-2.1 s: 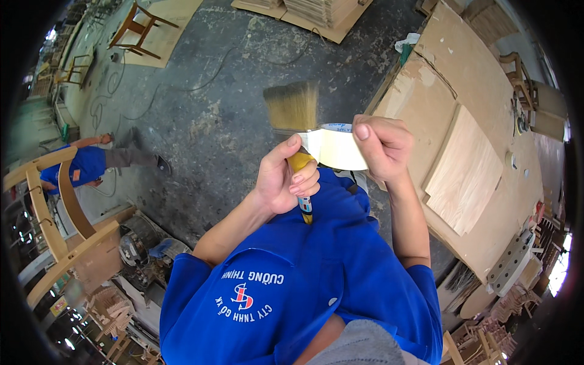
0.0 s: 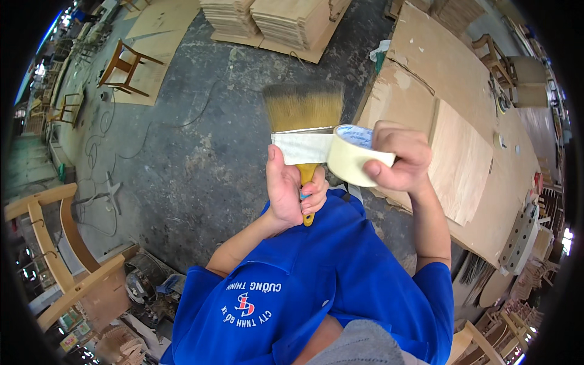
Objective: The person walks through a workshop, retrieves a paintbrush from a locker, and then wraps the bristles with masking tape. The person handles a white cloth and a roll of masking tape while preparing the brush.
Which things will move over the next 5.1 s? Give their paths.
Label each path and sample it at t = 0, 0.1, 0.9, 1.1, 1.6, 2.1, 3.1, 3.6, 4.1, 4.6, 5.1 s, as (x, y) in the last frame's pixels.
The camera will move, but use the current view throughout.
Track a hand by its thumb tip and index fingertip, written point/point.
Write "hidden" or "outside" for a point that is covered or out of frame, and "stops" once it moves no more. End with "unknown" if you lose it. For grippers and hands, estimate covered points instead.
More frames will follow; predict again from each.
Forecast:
wide yellow-handled paintbrush: (305, 142) (305, 143) (330, 140) (330, 137) (330, 146) (313, 139) (320, 138) (347, 186) (340, 166) (320, 133) (304, 99)
roll of masking tape: (359, 156) (365, 153) (393, 149) (394, 148) (371, 147) (365, 135) (327, 130) (307, 128) (282, 113) (285, 169) (289, 168)
left hand: (262, 144)/(331, 149) (262, 144)/(332, 148) (271, 135)/(350, 157) (273, 134)/(352, 159) (277, 141)/(348, 164) (262, 149)/(305, 188) (285, 138)/(278, 186) (321, 203)/(302, 207) (320, 177)/(308, 173) (301, 149)/(287, 153) (289, 117)/(275, 124)
right hand: (356, 165)/(377, 162) (364, 157)/(383, 159) (392, 143)/(405, 155) (392, 141)/(405, 153) (358, 140)/(369, 143) (360, 135)/(370, 142) (369, 146)/(362, 150) (298, 120)/(316, 137) (275, 109)/(275, 129) (273, 186)/(283, 204) (279, 183)/(289, 202)

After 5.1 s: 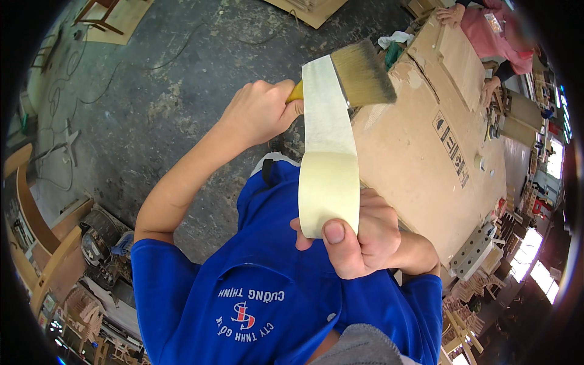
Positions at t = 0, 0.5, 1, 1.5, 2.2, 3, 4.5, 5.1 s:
wide yellow-handled paintbrush: (330, 83) (328, 61) (326, 53) (343, 70) (372, 139) (340, 176) (320, 55) (321, 46)
roll of masking tape: (329, 194) (332, 201) (333, 211) (414, 198) (433, 176) (340, 100) (358, 215) (367, 224)
left hand: (307, 101)/(284, 103) (307, 81)/(280, 89) (308, 76)/(285, 82) (323, 98)/(313, 121) (330, 159)/(323, 205) (280, 197)/(258, 218) (303, 77)/(276, 83) (308, 67)/(284, 75)
right hand: (319, 217)/(320, 235) (334, 228)/(309, 230) (334, 240)/(316, 239) (411, 206)/(408, 215) (422, 172)/(418, 175) (371, 88)/(328, 96) (364, 239)/(336, 240) (370, 244)/(348, 248)

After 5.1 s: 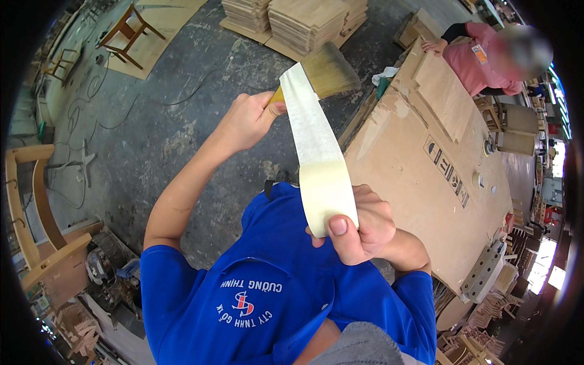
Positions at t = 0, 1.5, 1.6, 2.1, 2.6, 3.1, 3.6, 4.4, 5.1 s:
wide yellow-handled paintbrush: (302, 84) (327, 113) (335, 113) (380, 119) (469, 113) (464, 155) (459, 158) (458, 158) (452, 166)
roll of masking tape: (328, 198) (383, 152) (387, 150) (423, 151) (436, 185) (468, 241) (472, 239) stops
left hand: (291, 100)/(278, 109) (294, 121)/(292, 170) (302, 120)/(298, 170) (364, 119)/(354, 163) (463, 109)/(452, 135) (465, 152)/(459, 167) (462, 156)/(454, 170) (454, 151)/(449, 168) (449, 168)/(447, 160)
right hand: (335, 216)/(321, 229) (381, 152)/(381, 165) (385, 146)/(384, 157) (429, 140)/(426, 157) (435, 186)/(434, 192) (465, 236)/(471, 239) (474, 216)/(478, 217) (465, 172)/(460, 166) (458, 171)/(454, 166)

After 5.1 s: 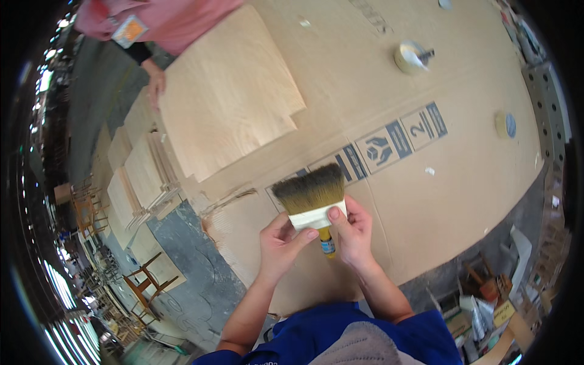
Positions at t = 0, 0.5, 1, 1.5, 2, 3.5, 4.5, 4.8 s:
wide yellow-handled paintbrush: (317, 213) (303, 248) (290, 272) (222, 288) (143, 284) (93, 172) stops
left hand: (312, 232)/(305, 207) (303, 256)/(300, 244) (296, 283)/(293, 272) (216, 297)/(221, 287) (141, 291)/(150, 288) (90, 182)/(94, 178) (92, 183)/(93, 182) (93, 183)/(94, 184)
right hand: (332, 210)/(325, 194) (319, 227)/(316, 236) (299, 254)/(294, 259) (227, 288)/(224, 282) (145, 288)/(151, 283) (92, 171)/(101, 174) (94, 174)/(101, 172) (97, 175)/(104, 170)

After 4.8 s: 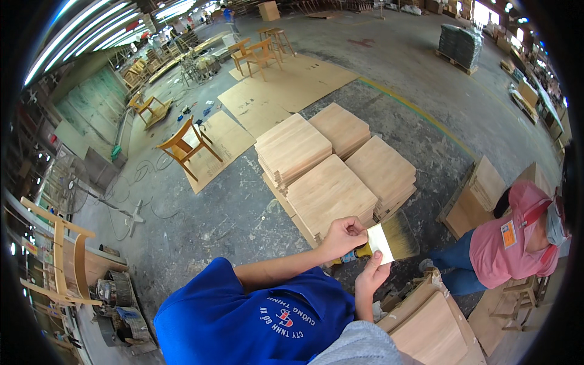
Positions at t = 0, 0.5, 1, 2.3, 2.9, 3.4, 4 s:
wide yellow-handled paintbrush: (381, 244) (383, 236) (394, 231) (386, 228) (381, 233) (378, 230) (370, 233)
left hand: (366, 232)/(363, 233) (368, 235)/(371, 226) (376, 238)/(380, 231) (382, 230)/(386, 226) (380, 240)/(384, 234) (377, 237)/(379, 232) (370, 243)/(374, 235)
right hand: (379, 253)/(377, 247) (380, 244)/(382, 236) (394, 239)/(389, 235) (411, 245)/(407, 240) (402, 239)/(397, 245) (398, 242)/(399, 243) (386, 237)/(389, 235)

